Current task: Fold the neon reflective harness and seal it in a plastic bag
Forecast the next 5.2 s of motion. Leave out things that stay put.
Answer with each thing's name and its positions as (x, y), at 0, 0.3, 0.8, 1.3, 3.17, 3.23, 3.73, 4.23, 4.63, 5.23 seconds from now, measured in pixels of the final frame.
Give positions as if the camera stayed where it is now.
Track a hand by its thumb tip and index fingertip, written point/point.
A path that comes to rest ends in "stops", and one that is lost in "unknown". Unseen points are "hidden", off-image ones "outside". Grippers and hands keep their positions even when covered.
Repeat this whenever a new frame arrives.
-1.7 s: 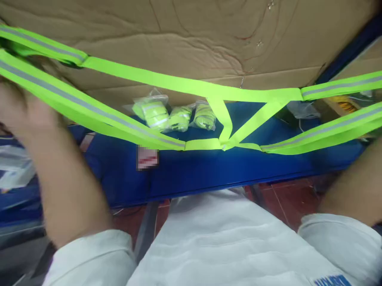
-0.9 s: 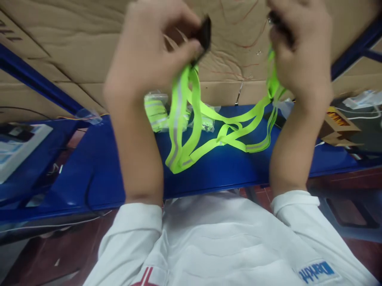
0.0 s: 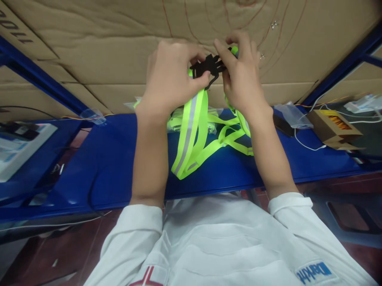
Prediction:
neon reflective harness: (206, 119) (205, 120) (204, 124) (203, 126) (217, 106) (216, 104) (222, 94) (222, 96) (220, 97) (219, 115)
left hand: (207, 81)/(211, 70) (213, 82)/(208, 72) (210, 79)/(207, 75) (214, 80)/(216, 80) (214, 60)/(215, 65) (210, 56)/(214, 57) (217, 36)/(227, 53) (233, 48)/(231, 66) (238, 74)/(233, 66) (235, 101)/(234, 82)
right hand: (233, 73)/(212, 43) (234, 73)/(214, 43) (219, 75)/(205, 44) (217, 81)/(201, 30) (220, 50)/(224, 60) (223, 50)/(223, 57) (233, 21)/(235, 42) (233, 10)/(233, 54) (227, 24)/(229, 61) (225, 74)/(234, 65)

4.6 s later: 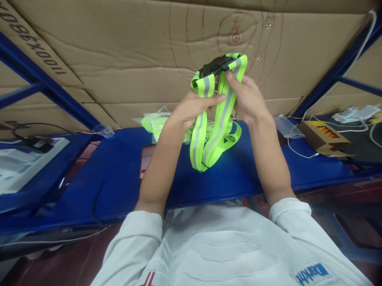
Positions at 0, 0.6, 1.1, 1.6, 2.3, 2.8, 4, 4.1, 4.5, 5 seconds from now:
neon reflective harness: (216, 113) (216, 127) (222, 121) (217, 122) (223, 113) (223, 115) (228, 108) (226, 109) (215, 117) (213, 123)
left hand: (230, 95)/(225, 89) (228, 116)/(227, 101) (236, 123)/(234, 111) (233, 123)/(230, 105) (234, 118)/(235, 111) (238, 126)/(235, 119) (240, 130)/(239, 123) (239, 130)/(239, 122) (236, 124)/(234, 117) (232, 127)/(227, 124)
right hand: (218, 63)/(222, 86) (219, 95)/(225, 90) (224, 71)/(235, 89) (222, 79)/(223, 87) (221, 84)/(225, 91) (220, 77)/(229, 96) (227, 75)/(230, 82) (224, 80)/(228, 86) (215, 79)/(221, 87) (209, 118)/(207, 106)

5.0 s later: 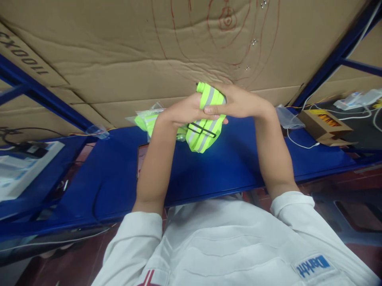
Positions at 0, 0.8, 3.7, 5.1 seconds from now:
neon reflective harness: (207, 118) (207, 118) (248, 79) (232, 95)
left hand: (227, 121)/(221, 118) (220, 118)/(217, 119) (223, 114)/(226, 108) (224, 93)/(230, 99)
right hand: (201, 113)/(200, 100) (202, 119)/(194, 91) (253, 53)/(248, 53) (232, 77)/(240, 81)

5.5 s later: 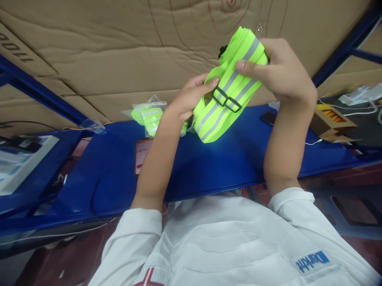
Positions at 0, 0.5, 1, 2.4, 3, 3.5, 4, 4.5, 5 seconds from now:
neon reflective harness: (230, 86) (241, 84) (250, 74) (226, 89) (207, 104) (215, 94) (233, 82) (216, 81) (212, 82)
left hand: (221, 81)/(224, 83) (223, 108)/(222, 105) (218, 108)/(212, 114) (227, 125)/(229, 116) (228, 114)/(225, 104) (234, 104)/(231, 100) (232, 124)/(231, 118) (229, 109)/(228, 107) (226, 105)/(227, 91)
right hand: (234, 69)/(235, 69) (239, 66)/(238, 62) (257, 52)/(251, 51) (223, 73)/(225, 76) (205, 96)/(198, 89) (209, 90)/(200, 65) (226, 63)/(226, 65) (211, 57)/(212, 78) (212, 54)/(213, 61)

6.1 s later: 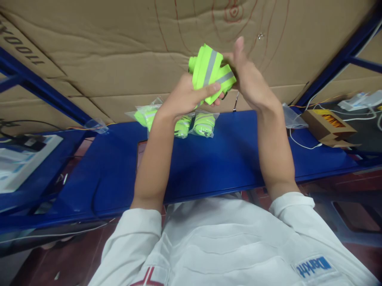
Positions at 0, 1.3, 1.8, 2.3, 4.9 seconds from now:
neon reflective harness: (211, 75) (232, 56) (231, 63) (240, 39) (168, 41)
clear plastic bag: (293, 118) (293, 118) (293, 118) (293, 118) (295, 84)
left hand: (228, 85)/(223, 86) (212, 73)/(210, 60) (216, 82)/(211, 63) (200, 33)/(192, 22) (178, 51)/(198, 11)

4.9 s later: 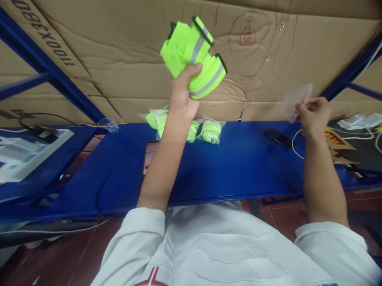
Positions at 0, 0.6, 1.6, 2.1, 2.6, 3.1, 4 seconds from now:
neon reflective harness: (193, 59) (210, 68) (234, 107) (233, 106) (226, 101) (221, 95) (213, 85)
clear plastic bag: (297, 102) (236, 89) (229, 81) (233, 78) (269, 39) (244, 56) (248, 75)
left hand: (202, 68)/(221, 38) (224, 76)/(218, 55) (228, 122)/(235, 95) (230, 121)/(238, 101) (227, 113)/(232, 92) (225, 103)/(222, 84) (222, 95)/(215, 62)
right hand: (295, 107)/(298, 107) (226, 85)/(240, 86) (244, 85)/(241, 87) (240, 86)/(239, 89) (235, 97)/(232, 101) (232, 97)/(236, 99) (217, 94)/(217, 97)

